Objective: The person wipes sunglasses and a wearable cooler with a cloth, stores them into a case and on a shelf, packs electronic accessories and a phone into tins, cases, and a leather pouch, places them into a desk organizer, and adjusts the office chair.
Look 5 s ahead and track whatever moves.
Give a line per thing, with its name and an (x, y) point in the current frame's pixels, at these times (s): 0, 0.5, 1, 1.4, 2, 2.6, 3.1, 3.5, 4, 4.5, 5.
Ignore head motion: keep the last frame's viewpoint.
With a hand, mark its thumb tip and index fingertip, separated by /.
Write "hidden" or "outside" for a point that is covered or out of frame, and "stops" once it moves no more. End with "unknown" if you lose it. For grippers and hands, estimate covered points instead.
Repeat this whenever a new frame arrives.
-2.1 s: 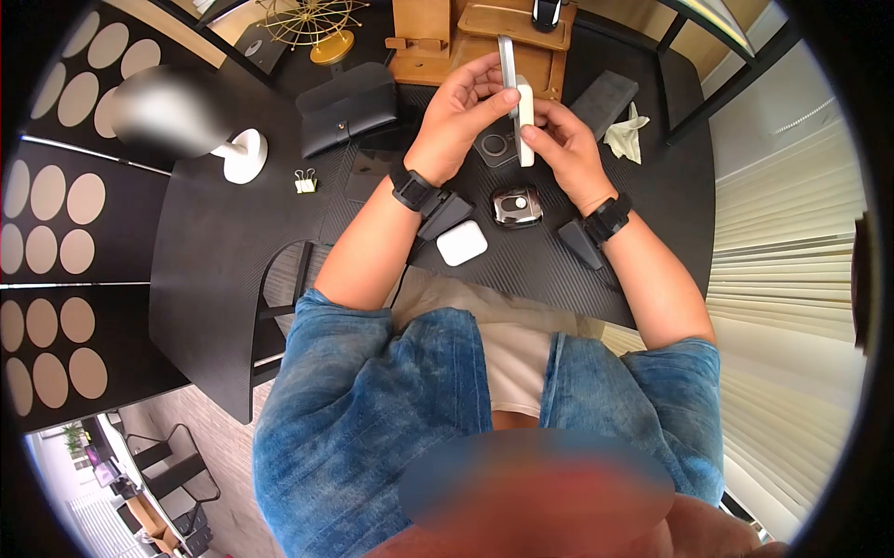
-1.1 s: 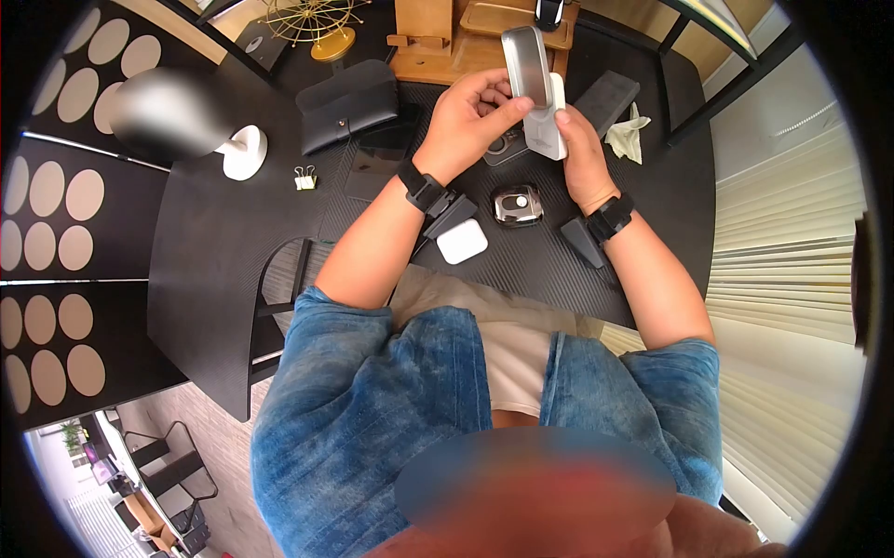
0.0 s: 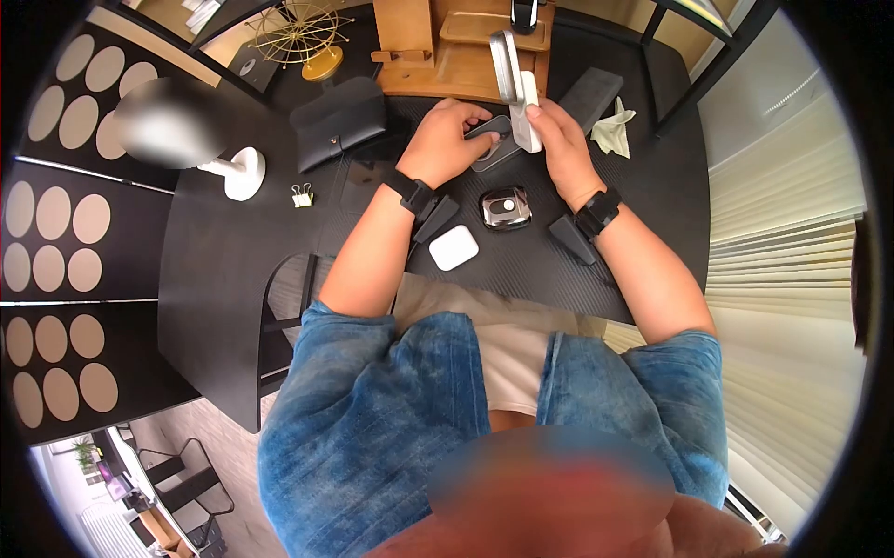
white magnetic battery pack: (528, 114) (525, 116) (513, 123) (537, 102) (529, 105) (542, 99) (537, 102) (535, 102) (544, 96) stops
silver tin lid: (506, 67) (499, 70) (465, 85) (468, 100) (413, 120) stops
silver tin base: (492, 144) (490, 152) (490, 152) (490, 152) (490, 152) (503, 155) (507, 147) (505, 142) (511, 139) (500, 126) (497, 128)
metal ring-shaped tool: (489, 146) (484, 152) (484, 152) (484, 152) (484, 152) (501, 153) (500, 146) (501, 141) (509, 138) (499, 123) (496, 124)
dark foam insert with cutout: (496, 141) (498, 152) (498, 152) (498, 152) (498, 152) (506, 161) (515, 150) (514, 147) (521, 142) (509, 131) (506, 132)
left hand: (493, 137)/(485, 119) (491, 100)/(485, 80) (470, 89)/(481, 76) (474, 128)/(447, 87) (491, 140)/(494, 121) (501, 140)/(504, 132) (502, 130)/(502, 113) (496, 146)/(502, 109) (505, 142)/(505, 116) (488, 121)/(476, 103) (480, 124)/(477, 94)
right hand: (529, 109)/(516, 110) (525, 110)/(513, 111) (510, 127)/(503, 111) (556, 98)/(523, 98) (545, 100)/(519, 107) (565, 93)/(533, 91) (549, 97)/(520, 101) (544, 98)/(522, 100) (555, 91)/(528, 92) (564, 91)/(534, 90) (569, 93)/(535, 86)

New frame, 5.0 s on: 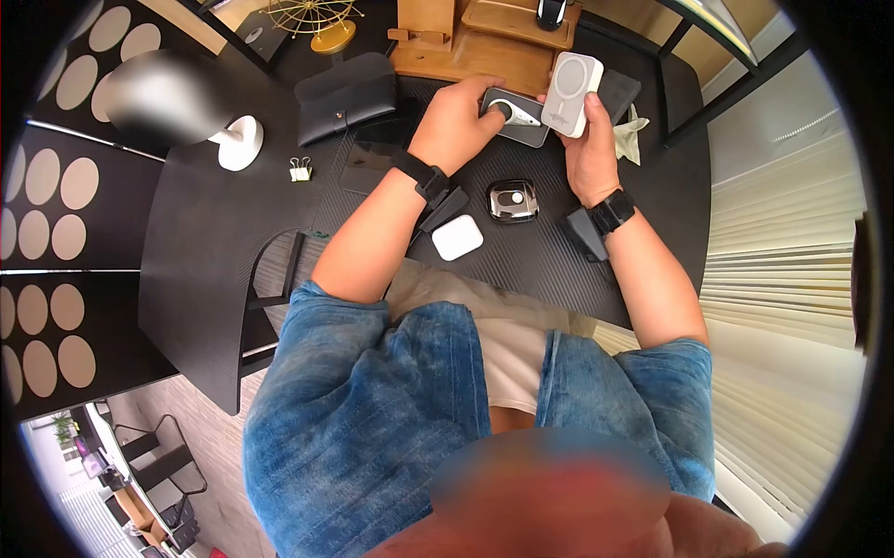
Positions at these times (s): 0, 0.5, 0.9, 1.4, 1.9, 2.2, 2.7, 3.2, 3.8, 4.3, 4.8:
white magnetic battery pack: (571, 93) (577, 101) (560, 100) (576, 100) (571, 102) (565, 101) (553, 102) (532, 100) (541, 95) (547, 100) (528, 103)
silver tin base: (515, 119) (515, 118) (520, 114) (522, 121) (530, 151) stops
metal ring-shaped tool: (513, 114) (512, 113) (511, 113) (508, 112) (509, 105) (502, 109) (506, 94) (501, 98) (513, 78) (526, 91) (517, 99)
dark foam insert with cutout: (524, 124) (521, 123) (524, 120) (526, 129) (530, 151) stops
left hand: (496, 112)/(496, 82) (495, 107)/(493, 70) (487, 104)/(500, 71) (489, 101)/(507, 79) (507, 107)/(513, 94) (499, 96)/(512, 92) (494, 83)/(502, 80) (499, 100)/(506, 73) (503, 83)/(511, 68) (511, 92)/(522, 75) (506, 102)/(518, 84)
right hand: (592, 93)/(557, 82) (609, 94)/(559, 77) (579, 95)/(539, 88) (593, 95)/(553, 82) (584, 101)/(555, 86) (574, 102)/(551, 89) (549, 106)/(545, 89) (517, 120)/(545, 85) (533, 108)/(545, 85) (546, 106)/(538, 89) (514, 126)/(541, 84)

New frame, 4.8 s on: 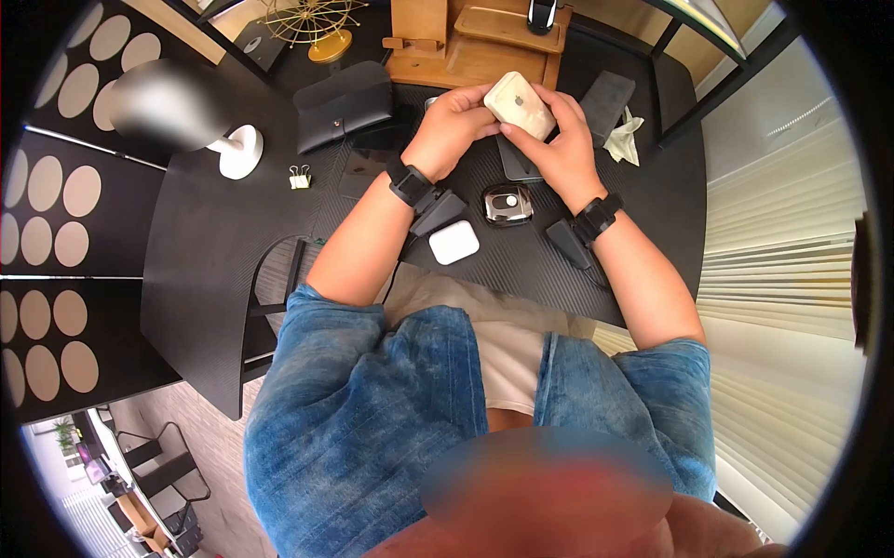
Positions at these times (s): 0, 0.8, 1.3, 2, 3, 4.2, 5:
white magnetic battery pack: (520, 107) (535, 97) (533, 98) (547, 98) (527, 103) stops
silver tin base: (518, 160) (518, 160) (518, 160) (514, 150) (514, 111) stops
metal ring-shaped tool: (508, 104) (495, 116) (480, 128) hidden (479, 147) stops
left hand: (498, 107)/(510, 89) (502, 112)/(506, 104) (483, 130)/(480, 124) (506, 128)/(503, 115) (503, 94)/(508, 78) (508, 102)/(510, 84) (509, 101)/(509, 72)
right hand: (507, 131)/(532, 88) (526, 111)/(540, 88) (523, 112)/(537, 89) (547, 99)/(545, 87) (523, 115)/(525, 93) stops

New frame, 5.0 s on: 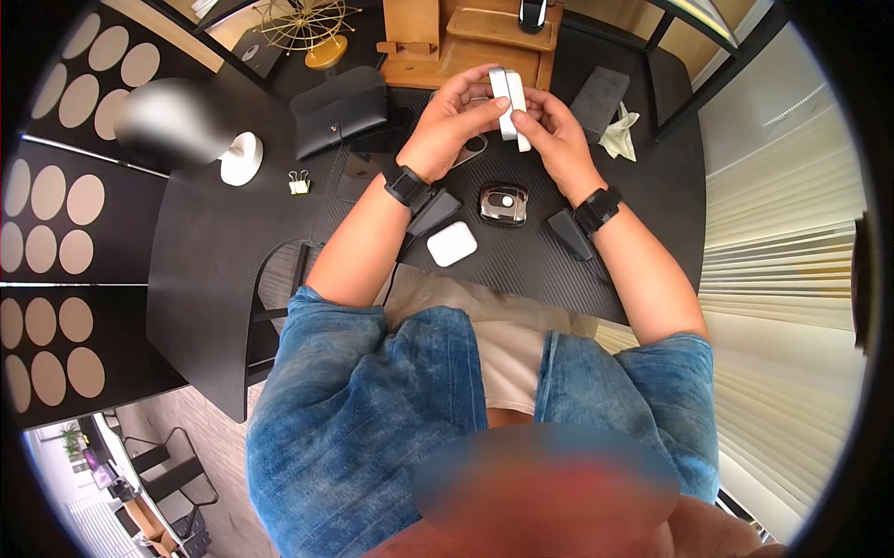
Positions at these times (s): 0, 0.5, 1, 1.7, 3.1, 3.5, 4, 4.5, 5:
white magnetic battery pack: (518, 107) (520, 109) (511, 99) (517, 102) (526, 152) stops
silver tin base: (501, 103) (499, 104) (491, 98) (448, 76) (503, 110) (504, 113) (505, 111) (513, 112) (508, 117)
left hand: (499, 101)/(500, 72) (500, 100)/(504, 70) (489, 93)/(494, 67) (409, 65)/(460, 39) (481, 85)/(507, 75) (482, 87)/(523, 93) (496, 99)/(516, 85) (505, 106)/(526, 91) (498, 99)/(526, 95)
right hand: (513, 115)/(514, 93) (531, 101)/(520, 92) (501, 119)/(504, 91) (508, 119)/(527, 98) (520, 117)/(519, 97) (519, 118)/(531, 91) (501, 136)/(506, 122) (503, 141)/(511, 132) (507, 142)/(518, 137)

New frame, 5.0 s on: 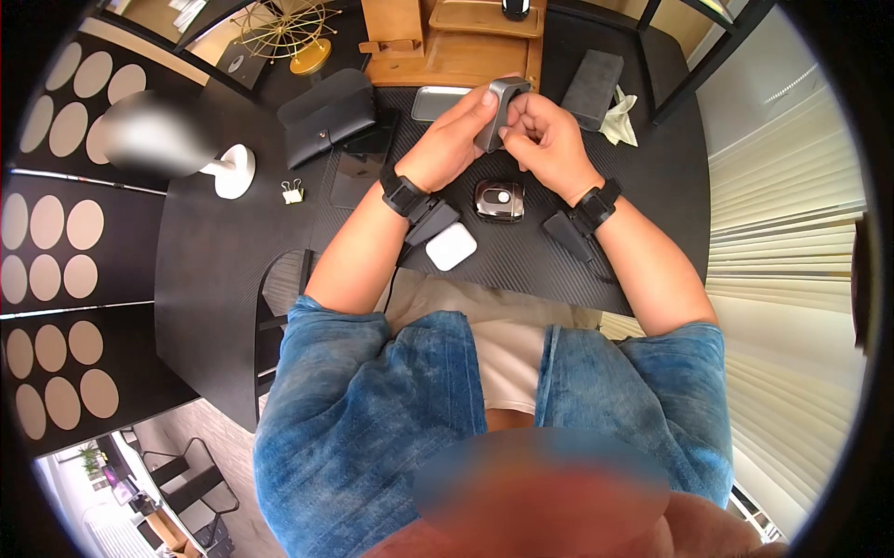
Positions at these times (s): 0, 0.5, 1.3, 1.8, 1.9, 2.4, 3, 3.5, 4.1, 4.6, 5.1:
silver tin base: (499, 110) (491, 100) (490, 105) (487, 99) (477, 94) (466, 91) (462, 92) (466, 89) (483, 100) (480, 88) (474, 89)
dark foam insert with cutout: (504, 110) (497, 100) (504, 108) (523, 110) (534, 105) (542, 97) (531, 105) (534, 101) (488, 94) (476, 89) (474, 89)
left hand: (487, 92)/(517, 85) (482, 88)/(501, 82) (468, 80)/(511, 97) (457, 73)/(506, 89) (445, 67)/(496, 80) (442, 64)/(490, 72) (480, 90)/(482, 75) (444, 65)/(486, 73) (483, 90)/(497, 88) (469, 80)/(494, 72) (469, 79)/(490, 71)
right hand: (500, 136)/(511, 130) (492, 134)/(500, 121) (506, 121)/(507, 117) (522, 109)/(516, 115) (547, 96)/(534, 106) (564, 83)/(541, 97) (548, 86)/(526, 103) (552, 84)/(526, 94) (503, 115)/(493, 99) (497, 121)/(518, 75) (488, 132)/(505, 81)

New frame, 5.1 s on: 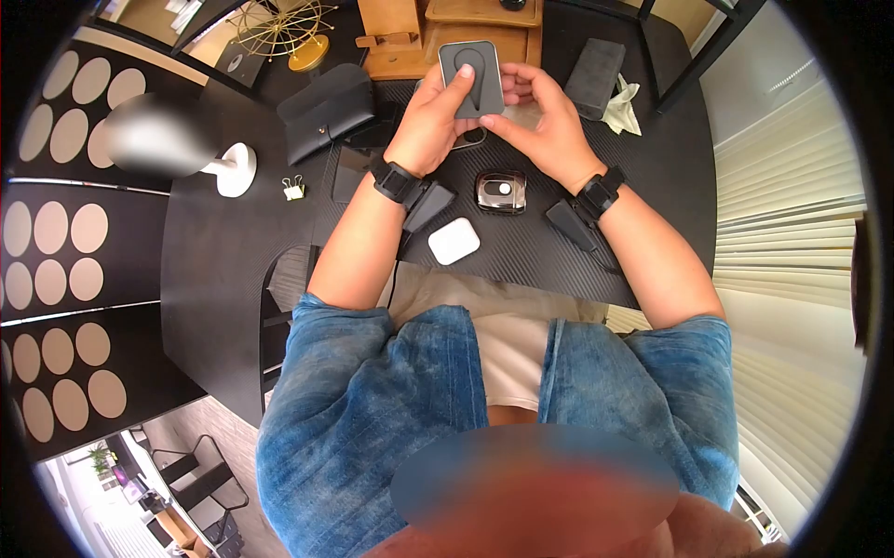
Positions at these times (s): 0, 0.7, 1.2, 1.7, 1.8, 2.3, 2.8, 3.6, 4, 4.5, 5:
silver tin base: (471, 80) (475, 76) (476, 76) (483, 67) (482, 67) (478, 69) (480, 73) (482, 77) (490, 75) (497, 66) (497, 68)
dark foam insert with cutout: (471, 80) (475, 76) (476, 76) (483, 67) (482, 67) (478, 69) (480, 73) (485, 76) (490, 75) (497, 66) (497, 68)
left hand: (466, 69)/(487, 61) (489, 104)/(489, 65) (484, 97)/(495, 66) (454, 62)/(504, 66) (444, 57)/(508, 62) (449, 61)/(505, 64) (444, 64)/(498, 71) (453, 69)/(497, 80) (462, 68)/(494, 71) (487, 84)/(498, 73) (485, 89)/(496, 78)
right hand: (486, 122)/(503, 71) (492, 113)/(502, 75) (491, 113)/(501, 76) (496, 103)/(505, 73) (496, 101)/(506, 72) (494, 106)/(505, 72) (490, 112)/(504, 72) (489, 114)/(506, 81) (491, 115)/(505, 80) (503, 101)/(518, 64) (512, 97)/(514, 69)

